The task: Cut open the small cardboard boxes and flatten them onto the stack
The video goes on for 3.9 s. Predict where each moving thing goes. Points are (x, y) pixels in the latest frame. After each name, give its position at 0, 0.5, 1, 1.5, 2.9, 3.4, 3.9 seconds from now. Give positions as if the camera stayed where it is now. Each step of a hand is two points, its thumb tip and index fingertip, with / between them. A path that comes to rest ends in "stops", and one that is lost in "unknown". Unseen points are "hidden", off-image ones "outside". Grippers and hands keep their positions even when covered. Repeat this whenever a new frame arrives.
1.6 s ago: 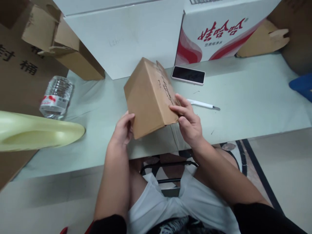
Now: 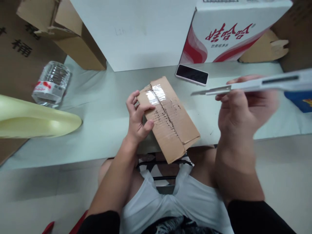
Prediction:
small cardboard box: (168, 118) (167, 122) (167, 123) (167, 121) hidden (148, 104) (156, 102)
white utility knife: (258, 84) (183, 114) (180, 116) (185, 120) (202, 107) (189, 98) (189, 98)
left hand: (153, 124)/(153, 109) (160, 125)/(160, 110) (158, 125)/(160, 110) (158, 126)/(159, 110) unknown
right hand: (227, 91)/(226, 82) (169, 111)/(164, 110) (169, 113)/(163, 112) (174, 116)/(168, 117) (193, 105)/(197, 101) (183, 120)/(168, 109) (175, 124)/(176, 106)

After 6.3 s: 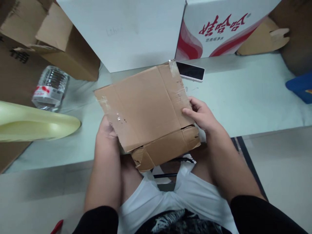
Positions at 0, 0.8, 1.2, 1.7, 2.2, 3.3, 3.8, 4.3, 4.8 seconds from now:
small cardboard box: (149, 114) (144, 79) outside (267, 39) stops
small cardboard box: (58, 44) (58, 44) (58, 44) (58, 44) (58, 44) (127, 113) (137, 104) (139, 107) (132, 117)
left hand: (116, 99)/(122, 102) (115, 96)/(116, 94) (119, 97)/(125, 95) (119, 94)/(126, 93) (101, 104)/(98, 104) unknown
right hand: (181, 110)/(180, 105) (186, 107)/(186, 107) outside (254, 62)/(261, 60) (117, 80)/(112, 81) (166, 132)/(163, 140) (166, 119)/(159, 110) (164, 126)/(156, 113) (169, 111)/(164, 112)

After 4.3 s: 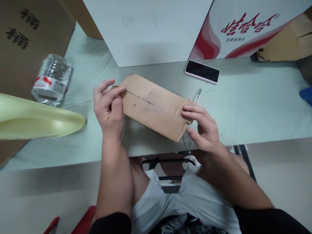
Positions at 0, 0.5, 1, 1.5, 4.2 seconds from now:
small cardboard box: (154, 107) (141, 116) (156, 90) (169, 106) (174, 102)
white utility knife: (197, 96) (197, 96) (197, 96) (197, 96) (267, 152)
left hand: (120, 98)/(119, 87) (107, 102)/(114, 91) (126, 93)/(142, 106) (159, 112)/(154, 108) (177, 128)/(177, 111)
right hand: (185, 131)/(180, 116) (187, 113)/(177, 114) (209, 135)/(194, 101) (201, 130)/(185, 115) (211, 129)/(213, 129)

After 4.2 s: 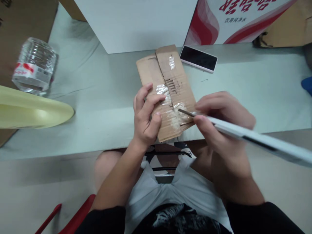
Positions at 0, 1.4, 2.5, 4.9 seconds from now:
small cardboard box: (166, 92) (167, 93) (167, 91) (140, 76)
white utility knife: (246, 135) (227, 151) (231, 151) (226, 95)
left hand: (162, 117)/(165, 99) (163, 116)/(165, 99) (170, 111)/(164, 102) (131, 95)/(120, 91)
right hand: (194, 116)/(197, 116) (182, 118)/(190, 130) (189, 117)/(189, 128) (208, 97)/(211, 92)

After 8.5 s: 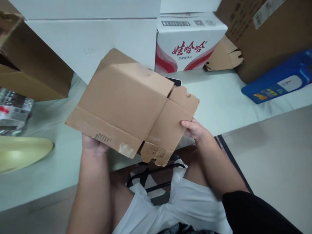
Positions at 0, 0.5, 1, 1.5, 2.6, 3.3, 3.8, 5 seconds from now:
small cardboard box: (134, 107) (278, 66) (242, 36) (216, 56) stops
small cardboard box: (32, 62) (32, 62) (32, 62) (32, 62) (72, 93) (113, 133) (113, 135) (125, 124)
left hand: (87, 114)/(101, 114) (118, 126)/(123, 122) (125, 119)/(128, 118) (113, 127)/(109, 125) (25, 143)/(19, 139) (66, 137)/(62, 126) (65, 133)/(58, 131) (96, 121)/(99, 114)
right hand: (179, 124)/(172, 117) (269, 100)/(284, 107) (236, 59)/(235, 57) (195, 75)/(194, 74) (88, 105)/(100, 116) (147, 152)/(145, 145) (145, 168)/(143, 154) (146, 137)/(139, 124)

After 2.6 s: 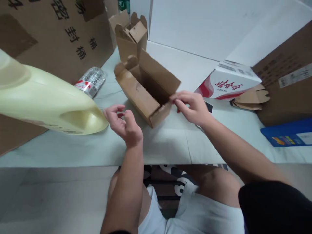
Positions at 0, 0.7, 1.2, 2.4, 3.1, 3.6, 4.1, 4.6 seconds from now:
small cardboard box: (146, 88) (165, 128) (166, 129) (168, 124) (174, 110) (184, 117) stops
white utility knife: (210, 131) (210, 131) (210, 131) (210, 131) (210, 131) (210, 131) (210, 131) (221, 117)
left hand: (128, 113)/(126, 108) (157, 118)/(148, 109) (162, 115)/(151, 112) (162, 114)/(165, 109) (165, 109)/(163, 120) unknown
right hand: (175, 101)/(175, 111) (208, 150)/(203, 145) (206, 162)/(196, 152) (202, 139)/(196, 127) (210, 143)/(210, 121) (205, 137)/(198, 124) (205, 131)/(199, 123) (218, 121)/(216, 121)

